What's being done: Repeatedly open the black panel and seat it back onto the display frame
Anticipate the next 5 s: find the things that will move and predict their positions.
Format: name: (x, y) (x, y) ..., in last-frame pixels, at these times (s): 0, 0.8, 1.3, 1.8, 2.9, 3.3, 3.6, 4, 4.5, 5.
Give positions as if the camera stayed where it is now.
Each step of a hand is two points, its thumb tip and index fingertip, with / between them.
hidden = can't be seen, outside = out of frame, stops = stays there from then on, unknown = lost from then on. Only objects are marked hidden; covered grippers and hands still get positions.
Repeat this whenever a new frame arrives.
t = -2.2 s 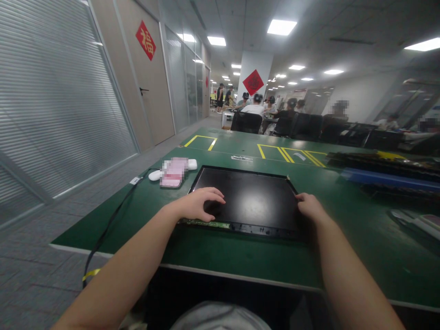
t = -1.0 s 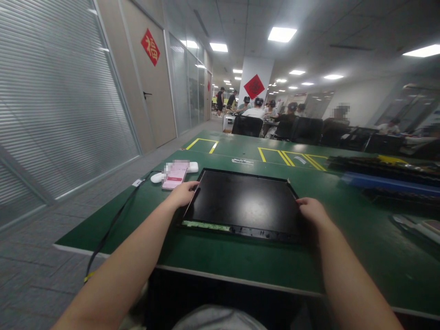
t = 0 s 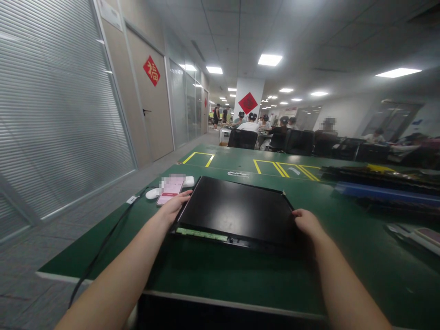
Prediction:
black flat panel: (238, 209) (237, 211) (238, 209) (241, 202) (298, 188) (311, 196) (311, 197) (313, 200) stops
left hand: (194, 199)/(193, 191) (196, 198)/(199, 195) (201, 201)/(200, 194) (198, 193)/(197, 183) (194, 204)/(194, 195) (194, 206)/(195, 198) (195, 206)/(197, 199) (195, 207)/(197, 200) (187, 208)/(197, 200) (187, 208)/(197, 198)
right hand: (297, 221)/(290, 215) (297, 222)/(289, 216) (296, 220)/(289, 215) (293, 208)/(292, 209) (339, 204)/(338, 197) (342, 209)/(347, 209) (337, 210)/(340, 208) (331, 214)/(336, 212) (329, 216)/(333, 212) (327, 211)/(333, 209)

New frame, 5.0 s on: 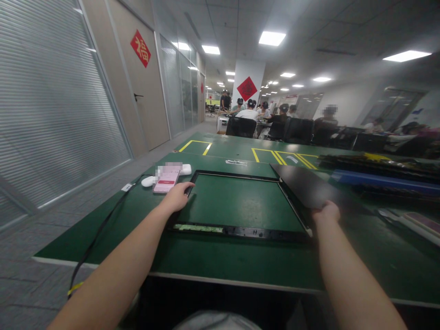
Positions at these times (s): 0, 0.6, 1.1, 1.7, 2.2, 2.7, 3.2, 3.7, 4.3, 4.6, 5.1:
black flat panel: (310, 187) (309, 186) (292, 181) (270, 175) (247, 182) (230, 184) (232, 188) (236, 190) stops
left hand: (185, 195)/(195, 186) (185, 196)/(193, 184) (188, 195)/(193, 183) (185, 173)/(191, 175) (186, 179)/(191, 170) (178, 178)/(184, 166) (187, 178)/(189, 169) (194, 183)/(193, 173) (195, 186)/(194, 175) stops

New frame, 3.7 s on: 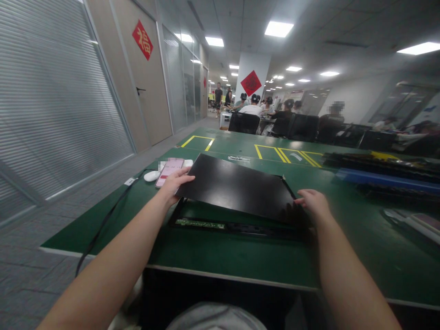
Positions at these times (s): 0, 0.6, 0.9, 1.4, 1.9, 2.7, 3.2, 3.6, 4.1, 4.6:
left hand: (196, 179)/(195, 169) (197, 181)/(196, 171) (198, 182)/(197, 171) (199, 184)/(197, 174) (199, 184)/(197, 175) (197, 182)/(196, 175) (198, 183)/(196, 175) (198, 184)/(197, 176) (200, 182)/(197, 174) (200, 186)/(198, 180)

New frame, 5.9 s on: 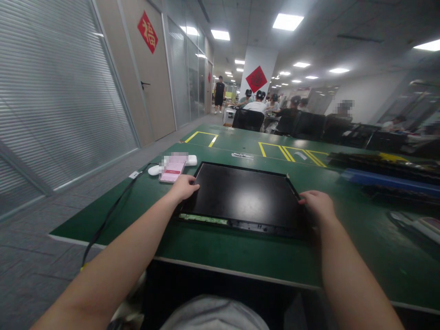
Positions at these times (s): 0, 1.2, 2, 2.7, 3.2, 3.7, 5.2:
left hand: (199, 186)/(200, 184) (209, 202)/(211, 186) (208, 216)/(219, 207) (207, 215)/(214, 214) (208, 214)/(215, 215) (208, 216)/(214, 212) (188, 189)/(194, 187)

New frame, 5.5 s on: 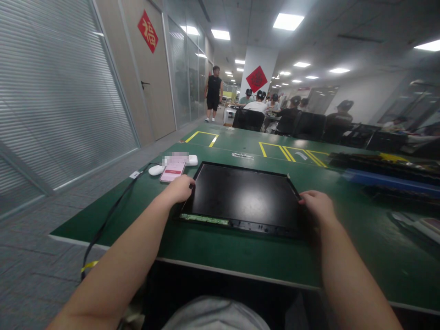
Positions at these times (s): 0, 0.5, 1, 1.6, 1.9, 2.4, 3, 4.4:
left hand: (187, 190)/(196, 186) (187, 189)/(196, 185) (208, 202)/(210, 184) (214, 217)/(221, 209) (213, 215)/(222, 211) (213, 216)/(222, 212) (196, 185)/(195, 182) (196, 174)/(195, 168)

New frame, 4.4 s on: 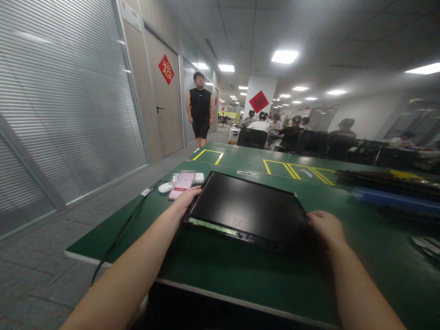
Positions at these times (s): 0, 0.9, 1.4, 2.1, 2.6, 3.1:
black flat panel: (250, 205) (251, 209) (250, 210) (250, 208) (251, 201) (257, 195)
left hand: (203, 191)/(202, 185) (208, 198)/(209, 188) (206, 194)/(208, 191) (211, 195)/(210, 192) (208, 187)/(208, 180) (201, 185)/(202, 179)
right hand: (311, 216)/(307, 217) (310, 216)/(307, 217) (310, 216)/(306, 217) (309, 216)/(306, 217) (307, 214)/(308, 217) (312, 205)/(305, 202)

